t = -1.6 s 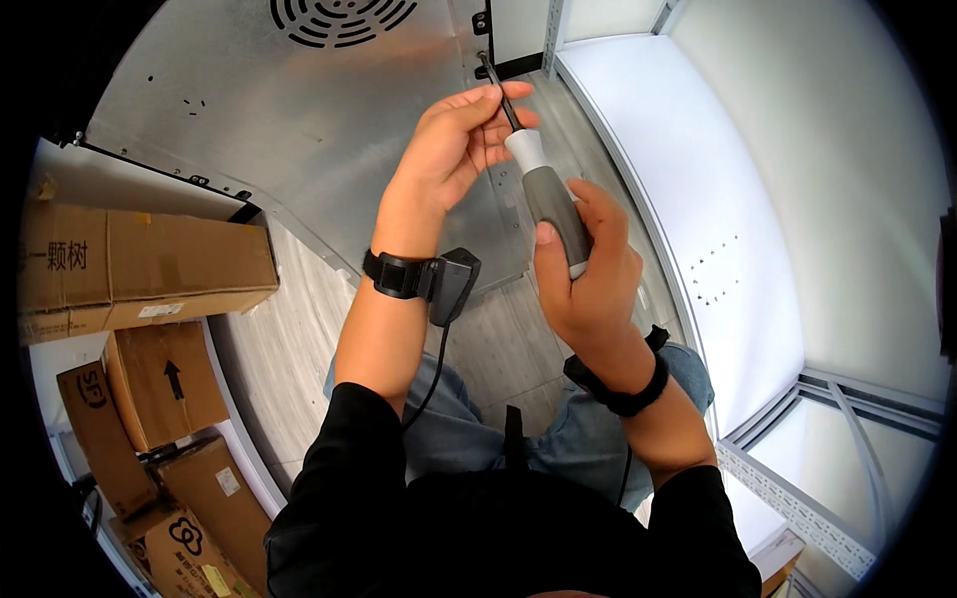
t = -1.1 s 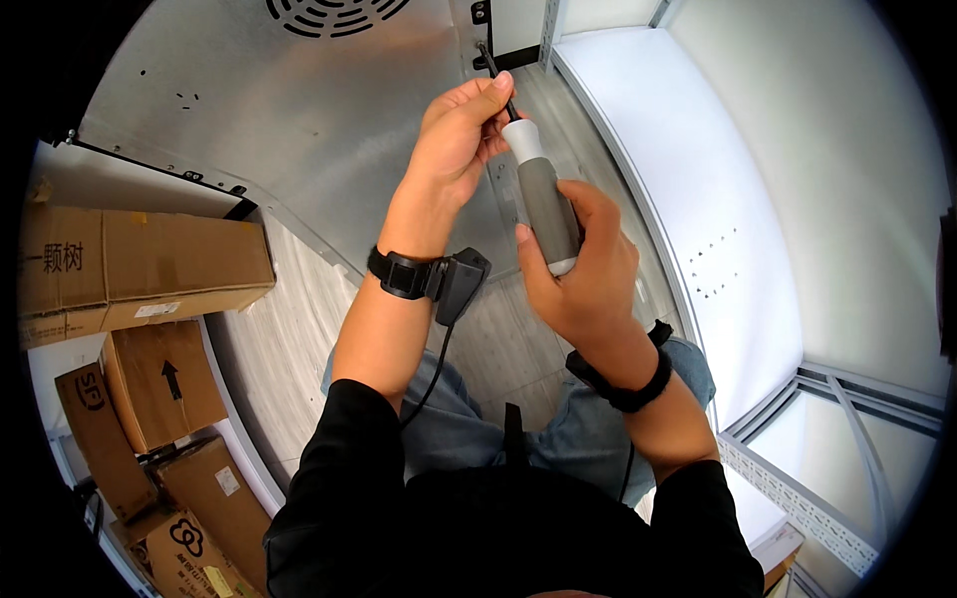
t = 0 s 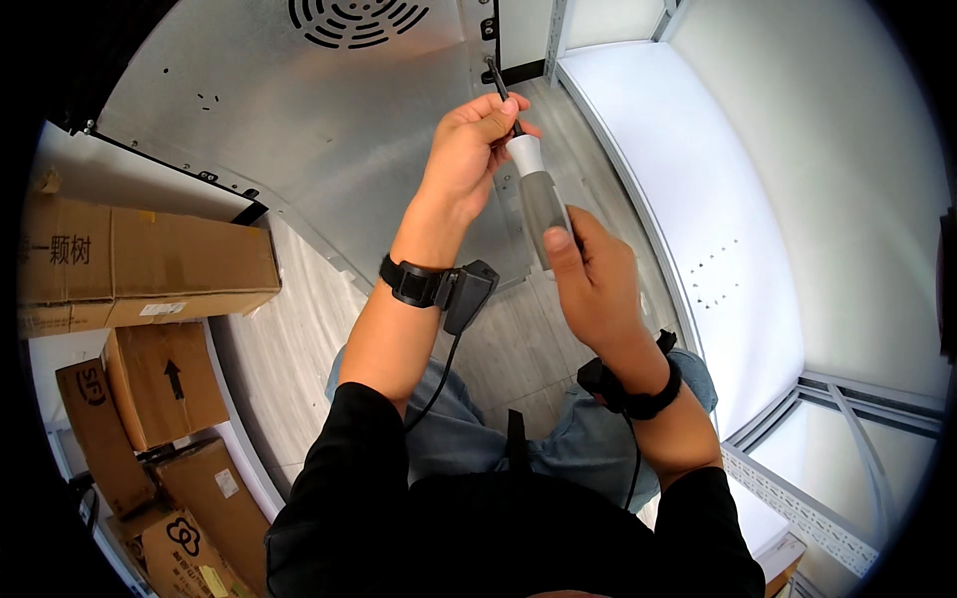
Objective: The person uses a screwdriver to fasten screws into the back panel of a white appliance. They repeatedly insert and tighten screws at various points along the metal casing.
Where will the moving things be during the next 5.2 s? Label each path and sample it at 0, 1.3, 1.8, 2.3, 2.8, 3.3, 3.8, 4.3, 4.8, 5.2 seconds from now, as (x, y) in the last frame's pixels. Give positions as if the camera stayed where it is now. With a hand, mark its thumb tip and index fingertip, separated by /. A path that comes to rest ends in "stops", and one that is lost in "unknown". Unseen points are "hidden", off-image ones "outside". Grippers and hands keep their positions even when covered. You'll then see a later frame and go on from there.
grey and white screwdriver: (531, 167) (540, 169) (535, 168) (563, 169) (721, 229) (716, 295) (708, 283) (617, 232) (559, 263) (529, 291)
small metal screw: hidden hidden hidden hidden hidden (686, 208) (678, 199) (544, 177) (434, 245) (386, 277)
left hand: (513, 101)/(527, 108) (521, 106)/(504, 81) (513, 105)/(490, 80) (529, 120)/(523, 100) (673, 191)/(675, 184) (687, 213)/(686, 202) (674, 198)/(673, 199) (533, 172)/(542, 177) (420, 238)/(432, 239) (370, 275)/(386, 272)
right hand: (540, 236)/(569, 209) (559, 222)/(554, 221) (563, 219)/(548, 227) (598, 207)/(598, 186) (739, 253)/(732, 240) (722, 314)/(719, 306) (715, 303)/(712, 293) (643, 250)/(634, 236) (600, 273)/(582, 250) (581, 299)/(560, 271)

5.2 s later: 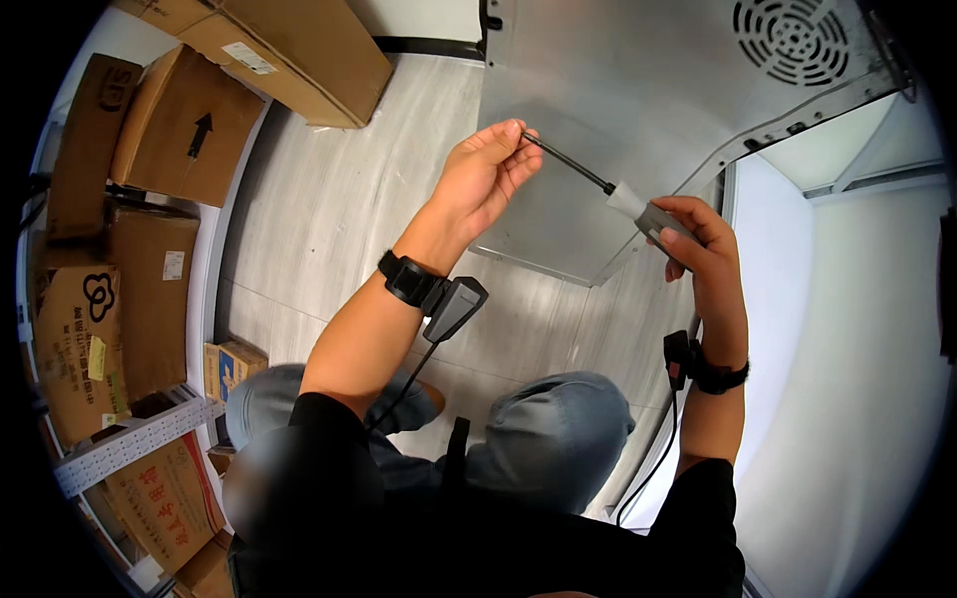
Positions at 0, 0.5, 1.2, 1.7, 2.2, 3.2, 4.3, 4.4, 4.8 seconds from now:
grey and white screwdriver: (630, 205) (548, 122) (484, 103) (478, 97) (481, 94) (483, 92) (488, 91) (486, 91) (489, 81)
small metal screw: (522, 132) (488, 37) (508, 12) (509, 9) (512, 7) outside outside stops
left hand: (512, 121)/(525, 128) (476, 31)/(490, 34) (497, 14)/(511, 16) (498, 10)/(513, 13) (501, 9)/(515, 16) (505, 25)/(509, 49) (510, 28)/(513, 49) (510, 28)/(514, 48) (505, 26)/(510, 42)
right hand: (667, 229)/(658, 206) (565, 172)/(587, 140) (462, 163)/(491, 134) (453, 156)/(482, 130) (454, 150)/(488, 125) (448, 139)/(494, 126) (447, 131)/(483, 133) (450, 130)/(486, 132) (471, 112)/(463, 122)

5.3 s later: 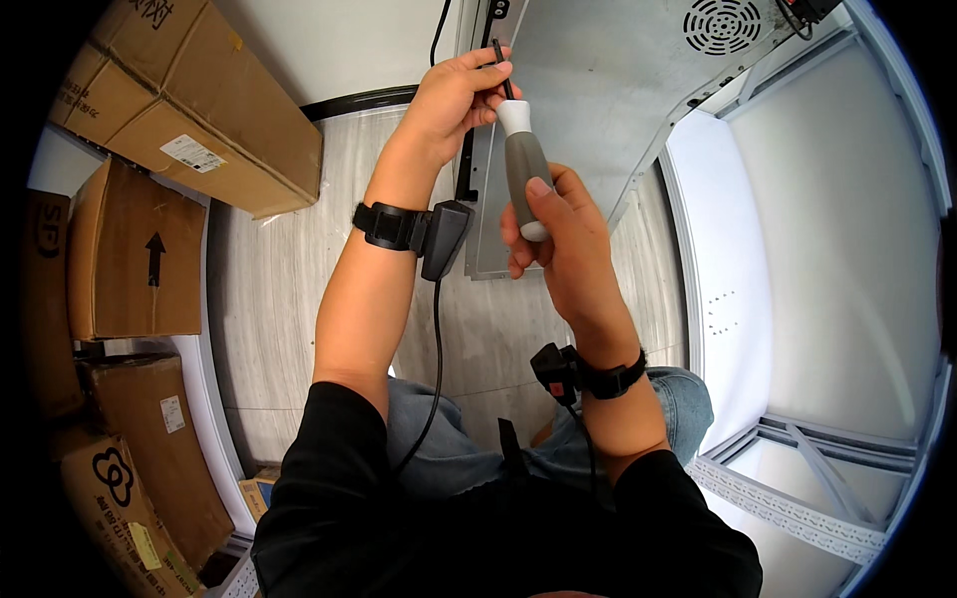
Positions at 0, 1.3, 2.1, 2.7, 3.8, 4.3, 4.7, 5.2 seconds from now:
grey and white screwdriver: (517, 132) (751, 251) (709, 324) (660, 268) (606, 232) (583, 241) (554, 253) (547, 251)
small metal screw: hidden hidden hidden (617, 218) (541, 241) (527, 222) (528, 208) (532, 203)
left hand: (508, 65)/(515, 60) (685, 240)/(685, 237) (689, 283)/(688, 280) (612, 214)/(618, 219) (542, 241)/(549, 241) (526, 219)/(533, 222) (526, 203)/(530, 209) (530, 199)/(532, 204)
right hand: (534, 177)/(517, 174) (759, 272)/(751, 265) (709, 339)/(706, 333) (672, 282)/(665, 270) (620, 236)/(622, 235) (590, 251)/(589, 252) (557, 270)/(555, 264) (550, 268)/(548, 261)

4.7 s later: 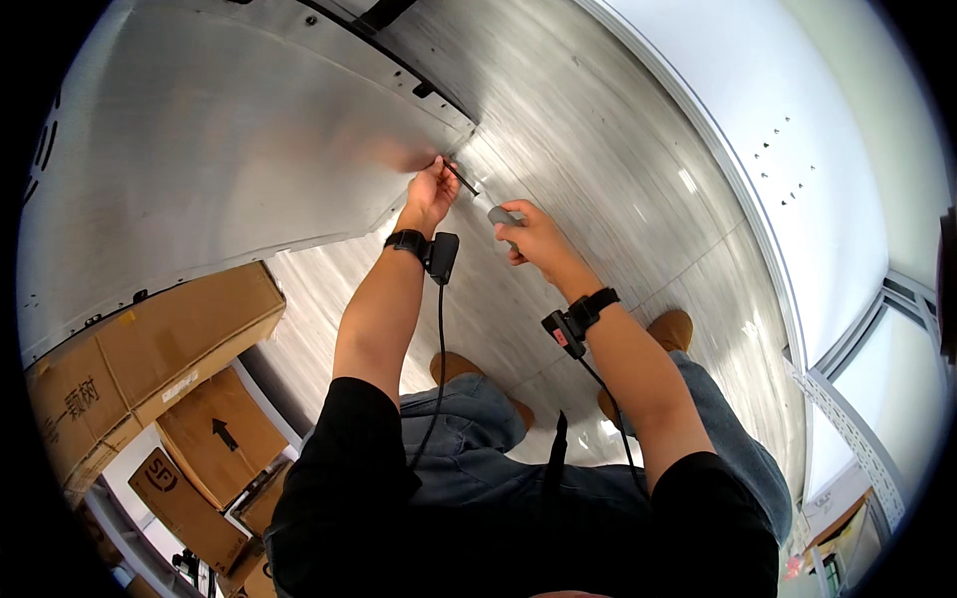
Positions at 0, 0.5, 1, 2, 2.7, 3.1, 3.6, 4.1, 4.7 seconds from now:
right hand: (498, 227)/(500, 212) (494, 225)/(497, 209) (495, 228)/(498, 214) (491, 221)/(494, 210) (504, 222)/(504, 223) (503, 223)/(505, 226) stops

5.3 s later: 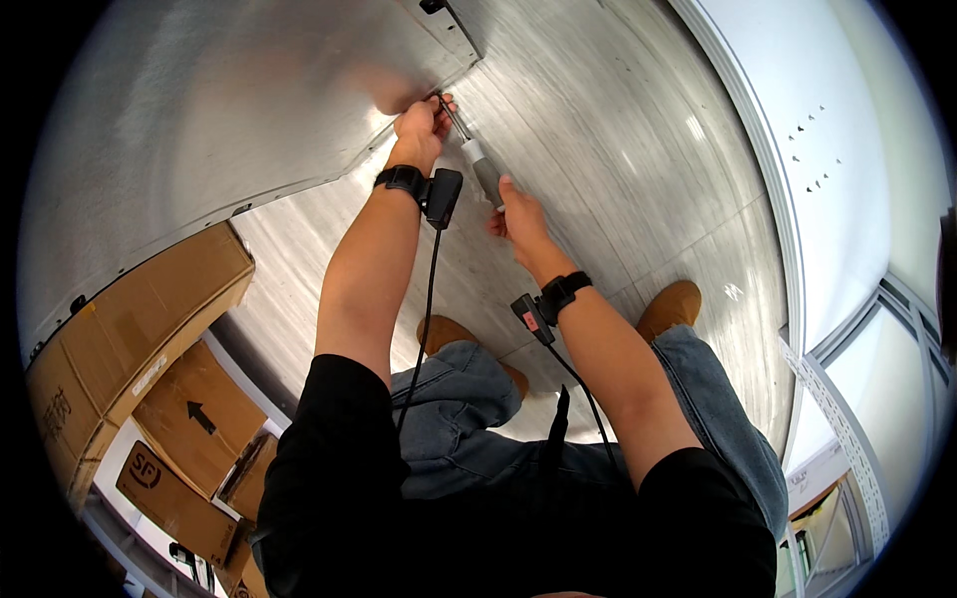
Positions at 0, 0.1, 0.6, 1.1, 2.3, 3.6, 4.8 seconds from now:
grey and white screwdriver: (474, 152) (479, 152) (474, 151) (474, 153) (474, 148) (476, 147) (605, 161)
left hand: (434, 100)/(443, 95) (434, 100)/(442, 96) (434, 100)/(442, 96) (432, 99)/(444, 95) (431, 100)/(443, 95) (429, 101)/(440, 96) (587, 71)/(584, 63)
right hand: (497, 181)/(497, 193) (500, 175)/(499, 187) (498, 176)/(493, 193) (499, 176)/(495, 190) (506, 176)/(492, 194) (504, 167)/(492, 197) (625, 185)/(606, 189)

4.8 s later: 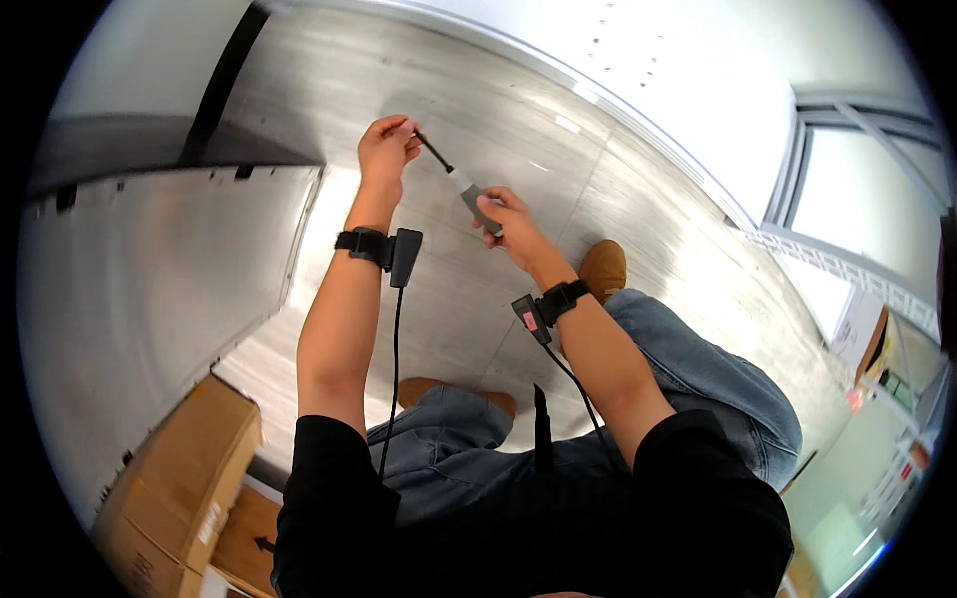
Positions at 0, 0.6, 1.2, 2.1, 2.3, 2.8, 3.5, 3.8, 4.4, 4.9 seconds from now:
grey and white screwdriver: (462, 184) (608, 177) (491, 180) (363, 292) (360, 298) (344, 299) stops
small metal screw: hidden (591, 67) (434, 113) (315, 286) (316, 288) (297, 268) stops
left hand: (409, 122)/(406, 116) (594, 74)/(589, 63) (422, 113)/(431, 114) (312, 289)/(319, 284) (310, 287)/(318, 284) (300, 273)/(302, 270) stops
right hand: (487, 194)/(479, 205) (617, 203)/(606, 200) (511, 198)/(507, 198) (385, 299)/(390, 282) (379, 307)/(388, 291) (361, 313)/(370, 306) (354, 314)/(365, 306) (353, 313)/(364, 306) (354, 311)/(365, 308) (355, 304)/(362, 314)

